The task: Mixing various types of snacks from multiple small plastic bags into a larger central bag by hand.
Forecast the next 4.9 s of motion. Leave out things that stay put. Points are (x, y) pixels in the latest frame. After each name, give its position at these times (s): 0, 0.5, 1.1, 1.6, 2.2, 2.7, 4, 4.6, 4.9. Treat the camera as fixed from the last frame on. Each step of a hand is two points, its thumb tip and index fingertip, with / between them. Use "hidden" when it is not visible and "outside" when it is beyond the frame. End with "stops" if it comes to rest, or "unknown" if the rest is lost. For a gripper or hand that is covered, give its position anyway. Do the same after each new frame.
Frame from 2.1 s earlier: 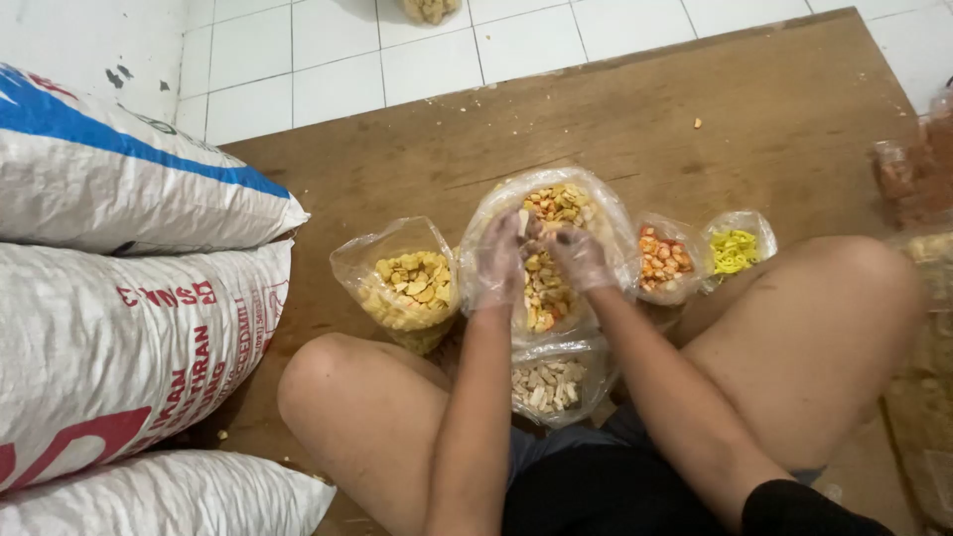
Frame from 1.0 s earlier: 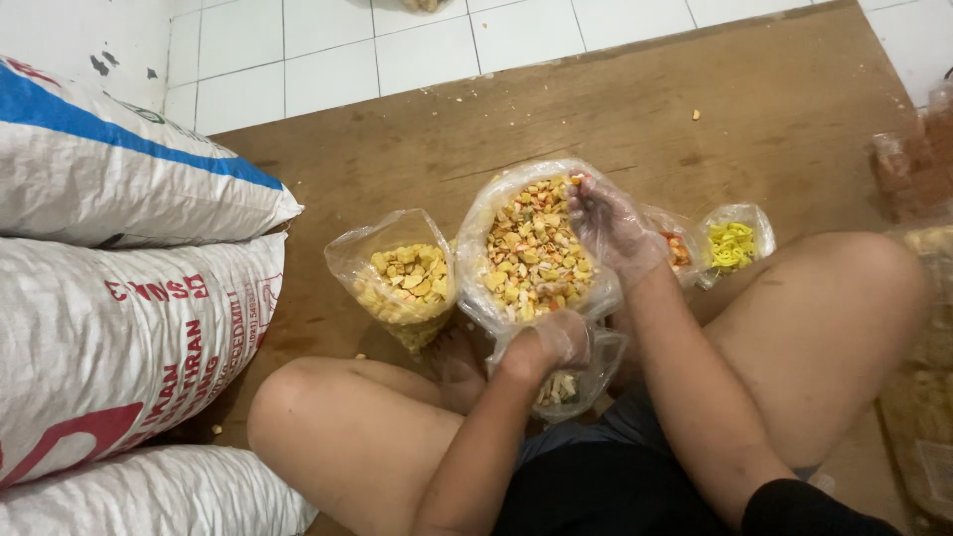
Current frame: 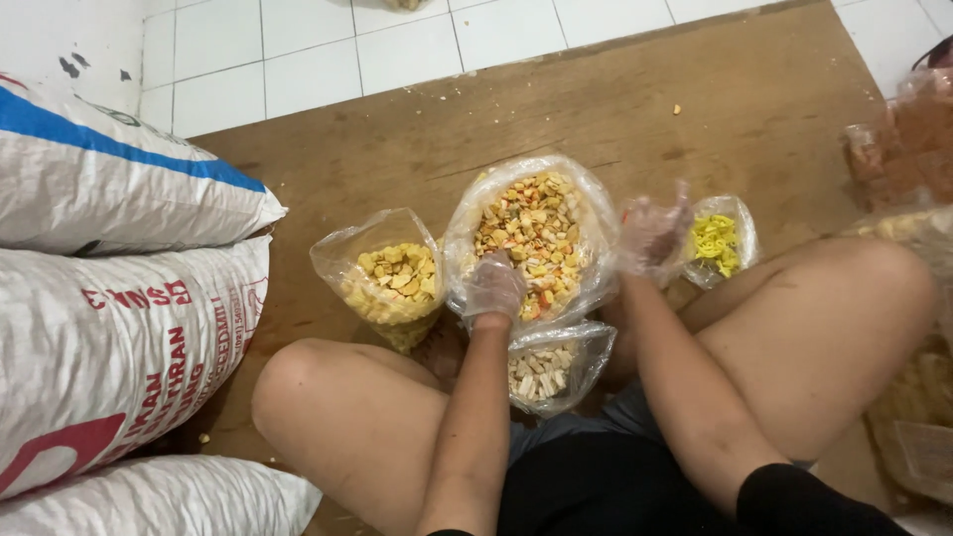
large plastic bag of mixed snacks: (532, 243) (532, 243) (534, 248) (533, 243) (535, 229) (537, 212) stops
left hand: (486, 285)/(481, 287) (532, 283)/(519, 268) (498, 299)/(481, 313) (508, 297)/(497, 305) (504, 285)/(499, 283) (513, 268)/(496, 267) (535, 280)/(516, 293) (514, 281)/(513, 288) (530, 264)/(473, 244)
right hand: (701, 210)/(705, 195) (520, 269)/(525, 242) (591, 246)/(623, 231) (588, 281)/(592, 279) (584, 268)/(590, 271) (568, 244)/(576, 250) (585, 261)/(586, 250) (595, 251)/(599, 250) (583, 226)/(604, 180)

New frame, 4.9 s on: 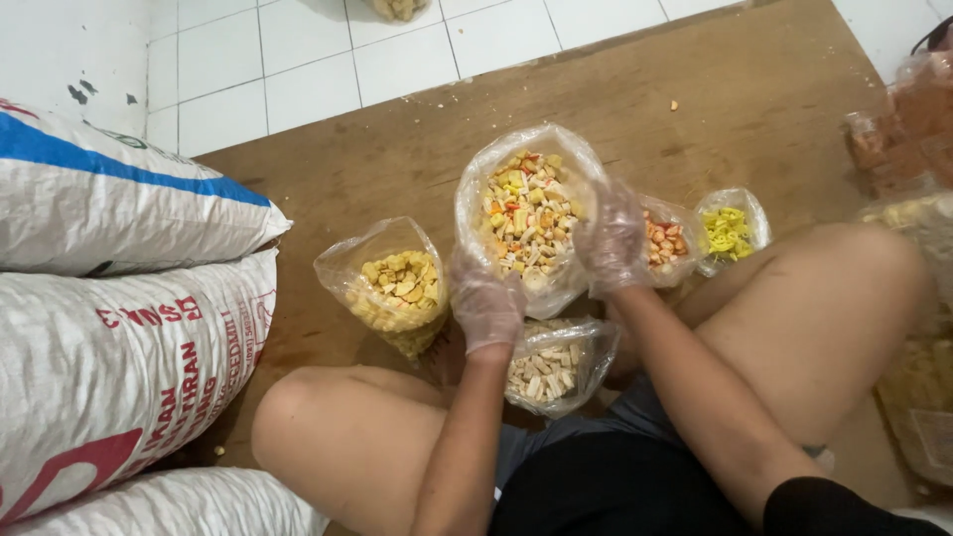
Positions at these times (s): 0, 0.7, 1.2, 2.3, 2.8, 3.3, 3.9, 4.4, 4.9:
left hand: (524, 269)/(467, 251) (493, 282)/(487, 289) (509, 262)/(507, 254) (350, 238)/(352, 249) (390, 291)/(388, 302) (385, 258)/(379, 292) (516, 246)/(516, 250) (542, 285)/(543, 288) (551, 291)/(552, 291)
right hand: (576, 228)/(595, 181) (531, 271)/(534, 253) (519, 255)/(517, 252) (469, 238)/(476, 219) (433, 304)/(417, 284) (468, 244)/(475, 239) (543, 277)/(553, 275) (555, 261)/(558, 268) (543, 245)/(542, 245)

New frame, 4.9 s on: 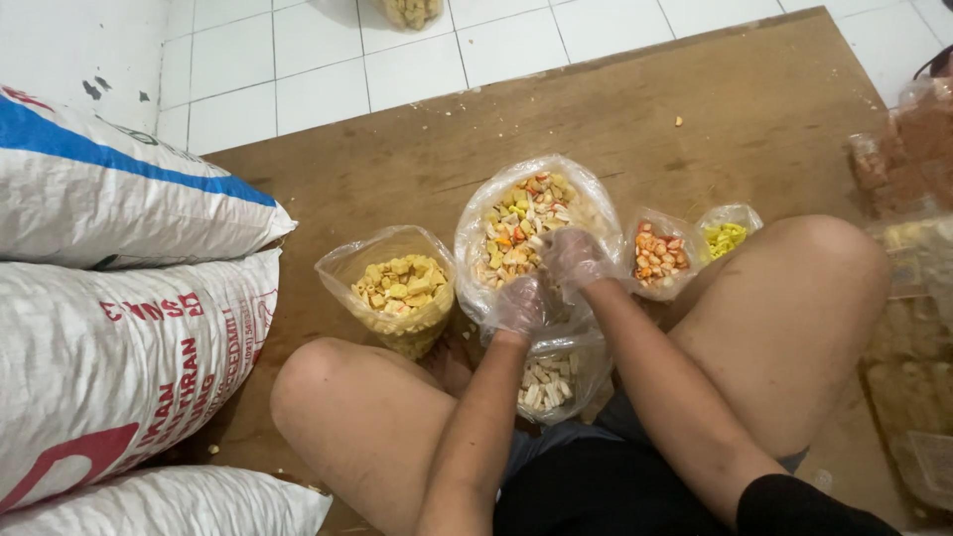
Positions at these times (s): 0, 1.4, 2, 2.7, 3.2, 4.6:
small plastic bag of white snack sticks: (555, 380) (555, 380) (543, 364) (553, 358) stops
left hand: (549, 299)/(550, 299) (543, 361)/(532, 349) (533, 342)/(522, 342) (540, 356)/(533, 348) (535, 285)/(529, 274) (540, 268)/(535, 260)
right hand: (542, 254)/(541, 254) (542, 349)/(538, 344) (540, 372)/(537, 360) (552, 340)/(552, 337) (533, 257)/(532, 260) (556, 222)/(553, 215)

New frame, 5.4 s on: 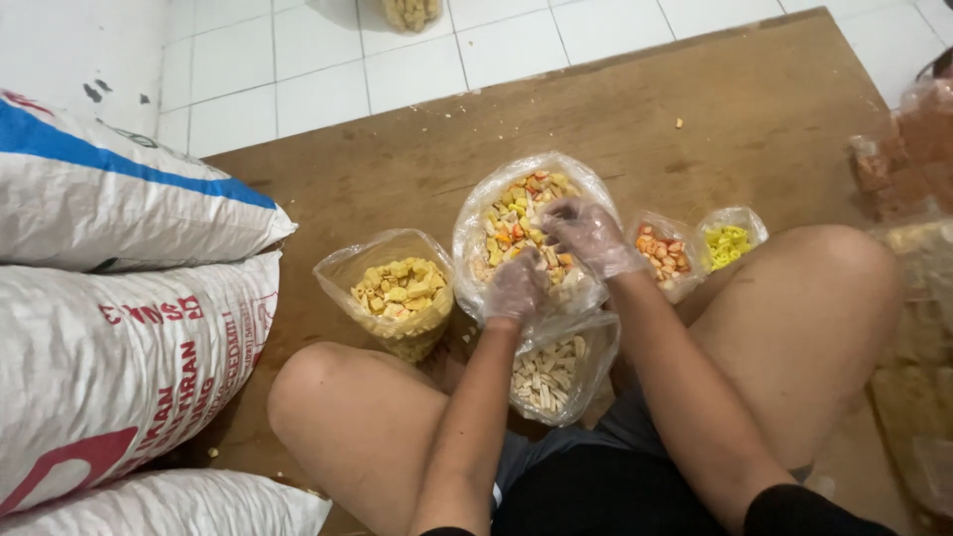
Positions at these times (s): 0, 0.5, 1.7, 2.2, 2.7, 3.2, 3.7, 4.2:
bright yellow snack piece: hidden hidden hidden hidden (553, 188) (688, 209) hidden hidden
left hand: (546, 275)/(547, 270) (580, 319)/(582, 311) (528, 298)/(523, 298) (515, 288)/(507, 279) (512, 281)/(502, 269) (516, 278)/(502, 266) (504, 269)/(499, 268) (513, 252)/(503, 235)
right hand: (542, 218)/(543, 210) (582, 201)/(584, 194) (516, 235)/(516, 218) (511, 228)/(515, 223) (584, 173)/(568, 197) (702, 203)/(693, 212) (667, 195)/(684, 180) (523, 266)/(521, 239)

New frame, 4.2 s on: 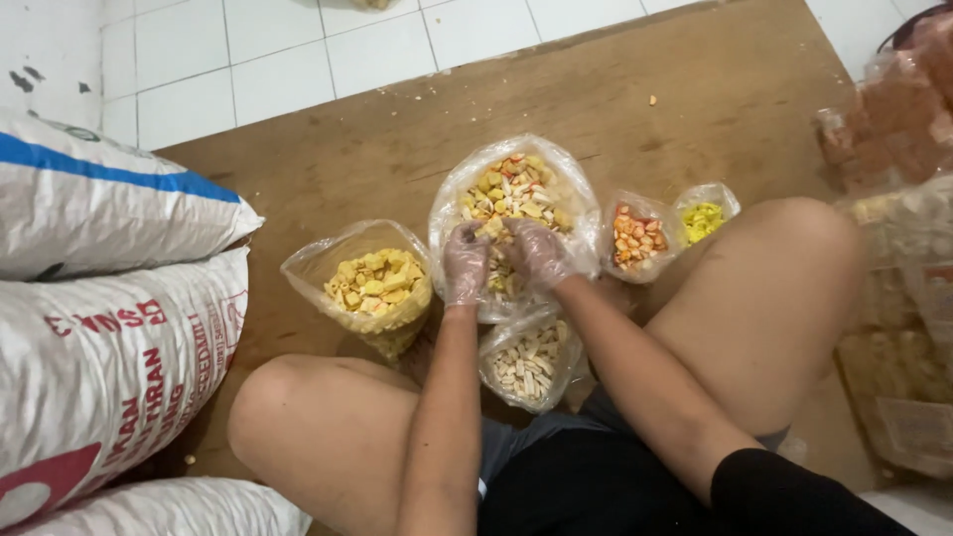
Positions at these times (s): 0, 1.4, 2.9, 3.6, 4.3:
left hand: (495, 242)/(484, 225) (321, 220)/(310, 209) (476, 254)/(467, 228) (453, 243)/(455, 248) (462, 207)/(481, 204)
right hand: (506, 255)/(503, 227) (408, 272)/(387, 251) (536, 234)/(537, 227) (514, 230)/(517, 213) (529, 197)/(533, 198)

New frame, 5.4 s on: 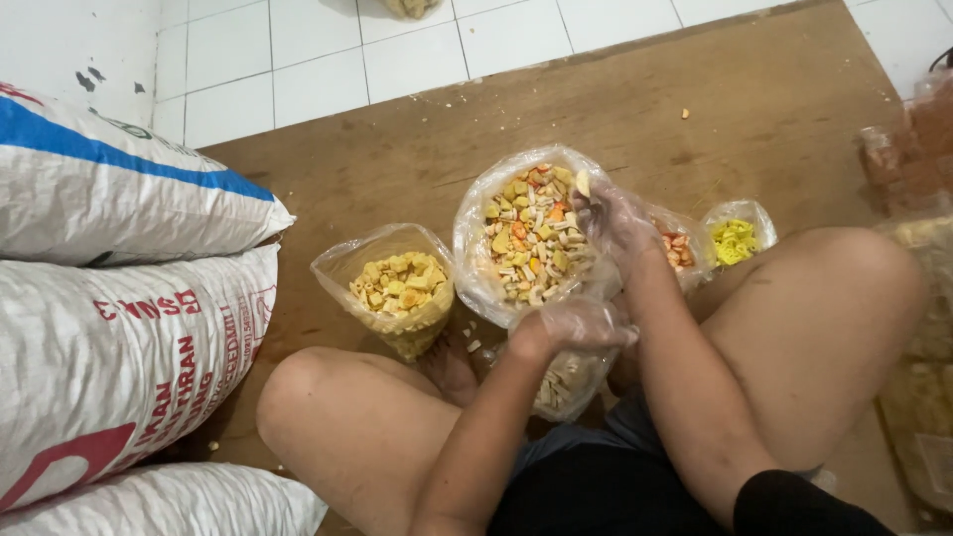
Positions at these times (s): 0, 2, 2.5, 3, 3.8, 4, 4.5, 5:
left hand: (630, 343)/(610, 342) (520, 267)/(523, 256) (459, 215)/(470, 215) (440, 208)/(440, 212) (507, 272)/(505, 271) (511, 272)/(509, 271) (527, 241)/(523, 235) (509, 210)/(513, 203)
right hand: (588, 186)/(587, 187) (564, 197)/(567, 192) (579, 186)/(572, 181) (558, 235)/(556, 231) (558, 230)/(558, 220) (562, 227)/(566, 223) (544, 238)/(547, 227) (541, 208)/(548, 192)

